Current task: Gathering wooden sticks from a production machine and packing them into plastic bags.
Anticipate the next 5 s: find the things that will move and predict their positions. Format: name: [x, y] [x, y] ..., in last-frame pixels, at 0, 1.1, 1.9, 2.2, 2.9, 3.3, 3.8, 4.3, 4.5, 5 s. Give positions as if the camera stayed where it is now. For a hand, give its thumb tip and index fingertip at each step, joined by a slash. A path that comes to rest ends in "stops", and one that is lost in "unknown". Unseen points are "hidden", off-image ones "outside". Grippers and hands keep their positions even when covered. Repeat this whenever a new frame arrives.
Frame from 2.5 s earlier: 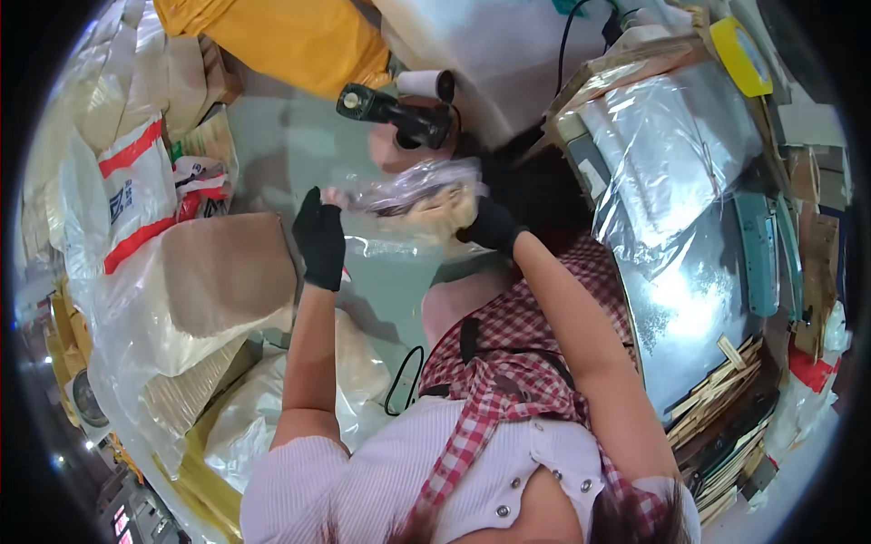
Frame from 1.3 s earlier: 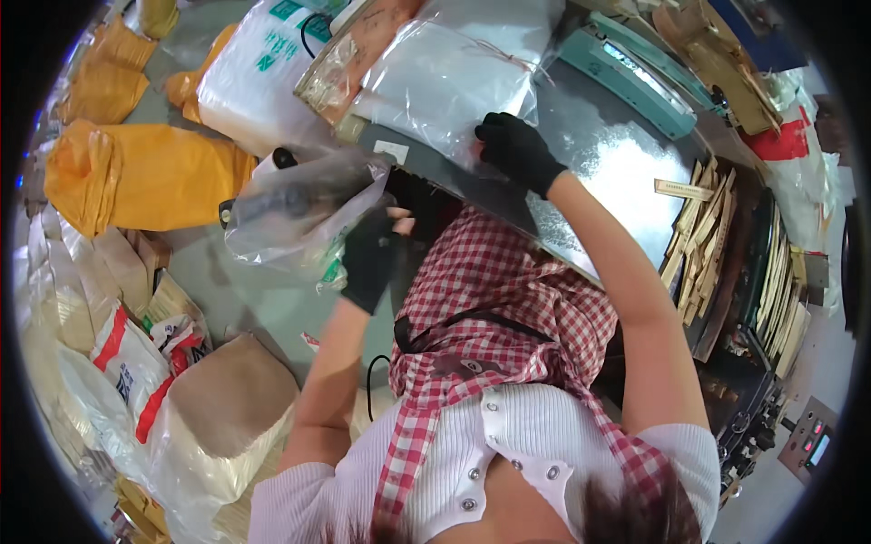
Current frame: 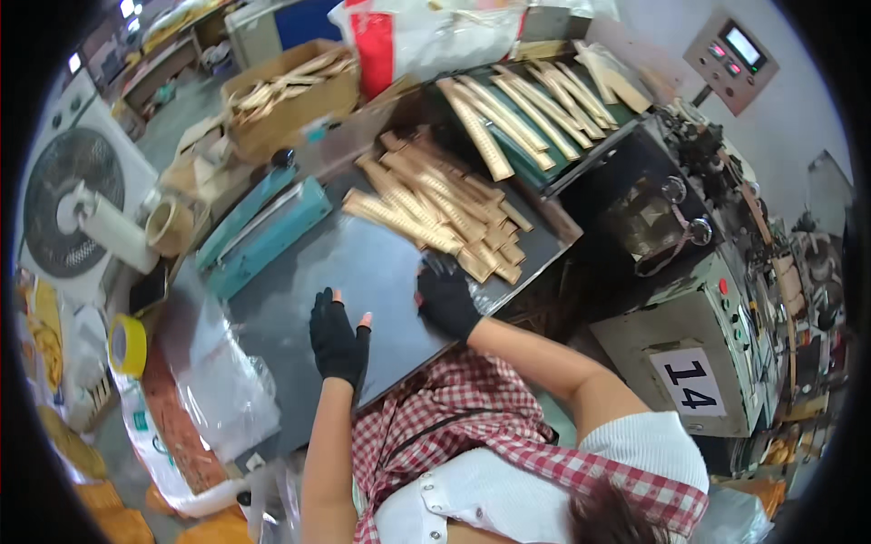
bundle of paper-wrapped wooden sticks: [438, 207] [438, 207] [432, 216] [403, 282] [329, 270] [313, 269] [366, 338] [328, 270] [307, 289] [293, 313]
left hand: [361, 318]/[329, 292] [386, 256]/[359, 225] [415, 197]/[359, 204] [397, 248]/[385, 235] [365, 331]/[273, 294] [354, 303]/[268, 255] [304, 289]/[318, 266] [374, 333]/[274, 278] [365, 349]/[236, 267] [347, 355]/[264, 283]
right hand: [416, 295]/[418, 271] [567, 88]/[593, 84] [430, 174]/[451, 174] [403, 274]/[393, 253] [374, 365]/[330, 289] [336, 328]/[315, 234] [347, 311]/[328, 280] [348, 348]/[342, 245] [340, 345]/[319, 201] [312, 349]/[300, 241]

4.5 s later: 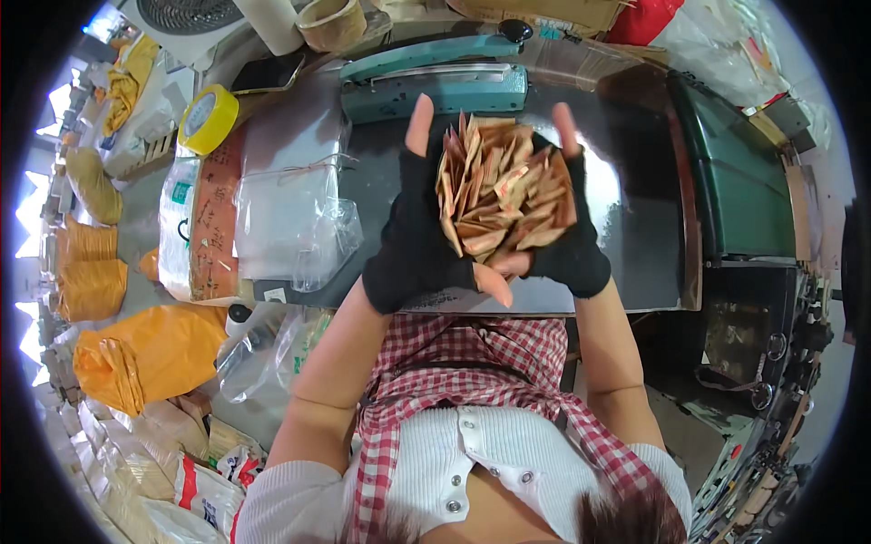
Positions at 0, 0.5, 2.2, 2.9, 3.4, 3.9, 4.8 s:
bundle of paper-wrapped wooden sticks: [501, 188] [452, 195] [474, 310] [485, 362] [413, 339] [444, 188] [447, 172]
small clear plastic bag: hidden hidden [474, 304] [509, 358] [358, 370] [439, 170] [445, 167]
teal heat sealer arm: [433, 54] [433, 54] [433, 54] [433, 54] [433, 54] [403, 45] [425, 70]
left hand: [519, 296]/[424, 104] [484, 280]/[444, 142] [421, 396]/[421, 375] [316, 125]/[371, 123] [414, 314]/[428, 288] [451, 156]/[457, 142] [387, 216]/[388, 212]
right hand: [492, 270]/[570, 110] [449, 247]/[524, 132] [513, 382]/[516, 374] [731, 156]/[748, 91] [416, 363]/[419, 353] outside [493, 79]/[515, 47]

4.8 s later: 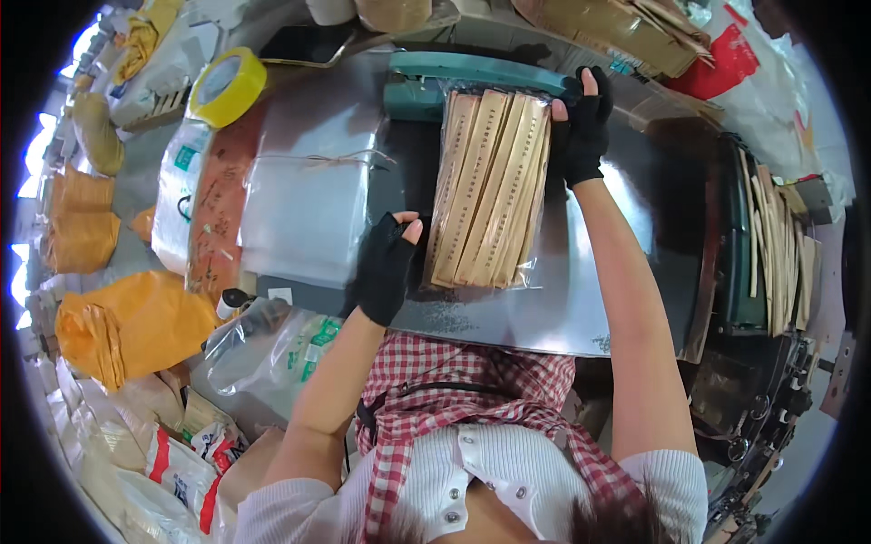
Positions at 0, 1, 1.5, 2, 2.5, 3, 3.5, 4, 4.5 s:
large clear plastic bag: [267, 348] [252, 359] [277, 393] [266, 371] [249, 370] [254, 359] stops
bundle of paper-wrapped wooden sticks: [490, 190] [251, 358] [288, 385] [269, 366] [269, 366] [269, 366] hidden hidden hidden
small clear plastic bag: [490, 185] [251, 358] [288, 385] [269, 366] [269, 366] [269, 366] hidden hidden hidden
tied stack of clear plastic bags: [313, 177] [313, 177] [313, 177] [313, 177] [304, 192] [305, 188] [299, 182] [300, 181] [336, 181]
left hand: [415, 225]/[414, 219] [238, 374]/[229, 361] [248, 424]/[242, 403] [233, 417]/[218, 396] [248, 361]/[219, 343] [281, 289]/[273, 272] [282, 182]/[288, 188] [259, 195]/[266, 203] [472, 262]/[469, 216]
right hand: [556, 99]/[586, 70] [287, 359]/[259, 333] [307, 380]/[316, 372] [319, 340]/[321, 339] [320, 198]/[321, 189] [312, 183]/[325, 183] [319, 184]/[334, 167] [374, 160]/[378, 163] [608, 244]/[625, 231]

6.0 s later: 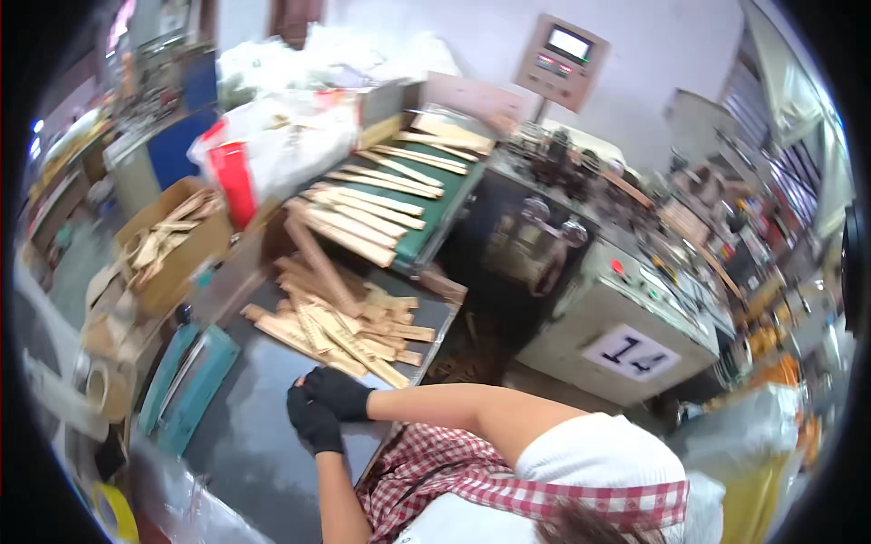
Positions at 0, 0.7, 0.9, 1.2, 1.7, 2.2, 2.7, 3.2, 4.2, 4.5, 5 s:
bundle of paper-wrapped wooden sticks: [340, 320] [340, 320] [340, 320] [340, 320] [340, 320] [340, 320] [340, 320] [340, 320] [343, 443] [318, 444] [264, 412]
left hand: [306, 395]/[303, 381] [308, 392]/[304, 379] [303, 406]/[298, 383] [302, 409]/[296, 387] [301, 399]/[298, 390] [306, 398]/[300, 387] [291, 398]/[274, 382] [296, 391]/[272, 374] [332, 432]/[314, 419] [307, 431]/[304, 429] [325, 465]/[207, 432]
right hand: [313, 403]/[306, 389] [310, 400]/[304, 389] [310, 407]/[301, 394] [309, 409]/[300, 395] [308, 404]/[297, 393] [323, 408]/[317, 397] [425, 154]/[442, 141] [407, 154]/[417, 154] [352, 441]/[333, 420] [314, 445]/[300, 434] [333, 469]/[259, 373]

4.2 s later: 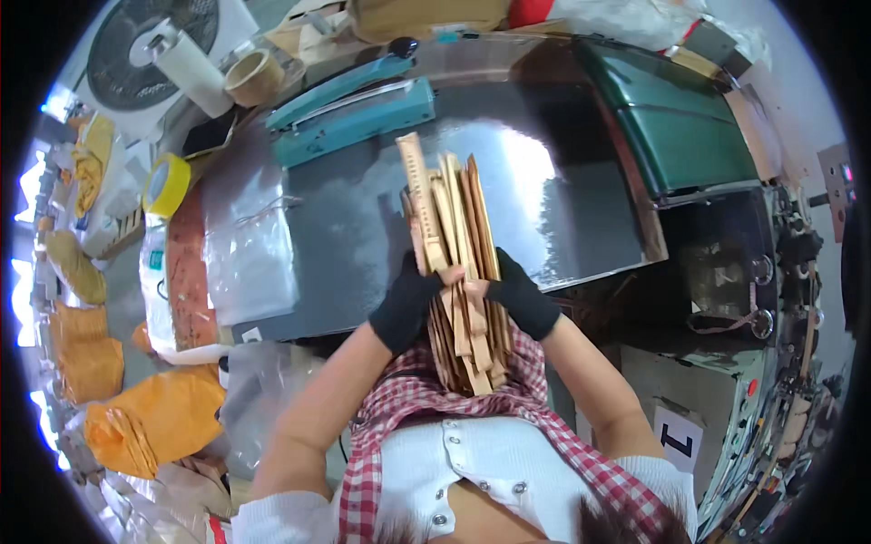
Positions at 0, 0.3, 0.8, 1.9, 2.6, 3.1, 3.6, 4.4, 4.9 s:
bundle of paper-wrapped wooden sticks: [456, 272] [434, 255] [425, 186] [366, 255] [410, 336] [442, 334] [426, 298] [374, 234] [361, 318]
small clear plastic bag: hidden hidden hidden hidden [257, 267] [372, 193] [419, 247] [383, 202] [374, 281]
left hand: [460, 256]/[453, 230] [440, 235]/[439, 231] [436, 287]/[346, 156] [377, 264]/[373, 191] [256, 275]/[232, 252] [432, 256]/[433, 247] [390, 305]/[388, 298] [242, 223]/[259, 179] [259, 282]/[291, 269]
right hand: [468, 280]/[469, 247] [434, 252]/[429, 231] [436, 294]/[457, 146] [378, 295]/[398, 163] [392, 268]/[371, 249] [415, 226]/[401, 189] [469, 288]/[467, 268] [511, 134]/[507, 97] [524, 204]/[505, 140]

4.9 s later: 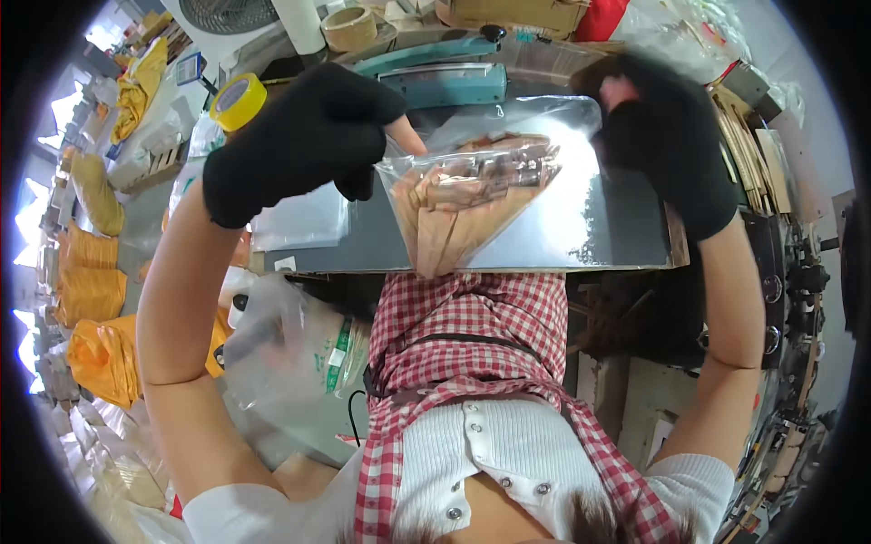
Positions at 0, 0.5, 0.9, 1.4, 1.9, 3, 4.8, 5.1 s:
large clear plastic bag: [290, 347] [290, 347] [290, 347] [290, 347] [290, 347] [291, 356] [286, 318] [286, 318]
bundle of paper-wrapped wooden sticks: [470, 193] [426, 256] [444, 184] [440, 145] [445, 150] [311, 358] hidden hidden
small clear plastic bag: [479, 174] [414, 269] [443, 164] [438, 141] [444, 147] [311, 358] hidden hidden
tied stack of clear plastic bags: [302, 215] [302, 215] [302, 215] [302, 215] [302, 215] [302, 215] [307, 173] [329, 154]
left hand: [378, 147]/[408, 148] [296, 223]/[335, 194] [441, 177]/[448, 165] [431, 123]/[442, 123] [390, 178]/[406, 179] [256, 376]/[250, 374] [267, 206]/[266, 214] [398, 225]/[379, 205]
right hand: [598, 145]/[590, 97] [444, 250]/[469, 241] [479, 19]/[499, 7] [482, 53]/[488, 42] [486, 70]/[503, 47] [321, 336]/[307, 332] [315, 141]/[326, 132] [464, 264]/[475, 262]

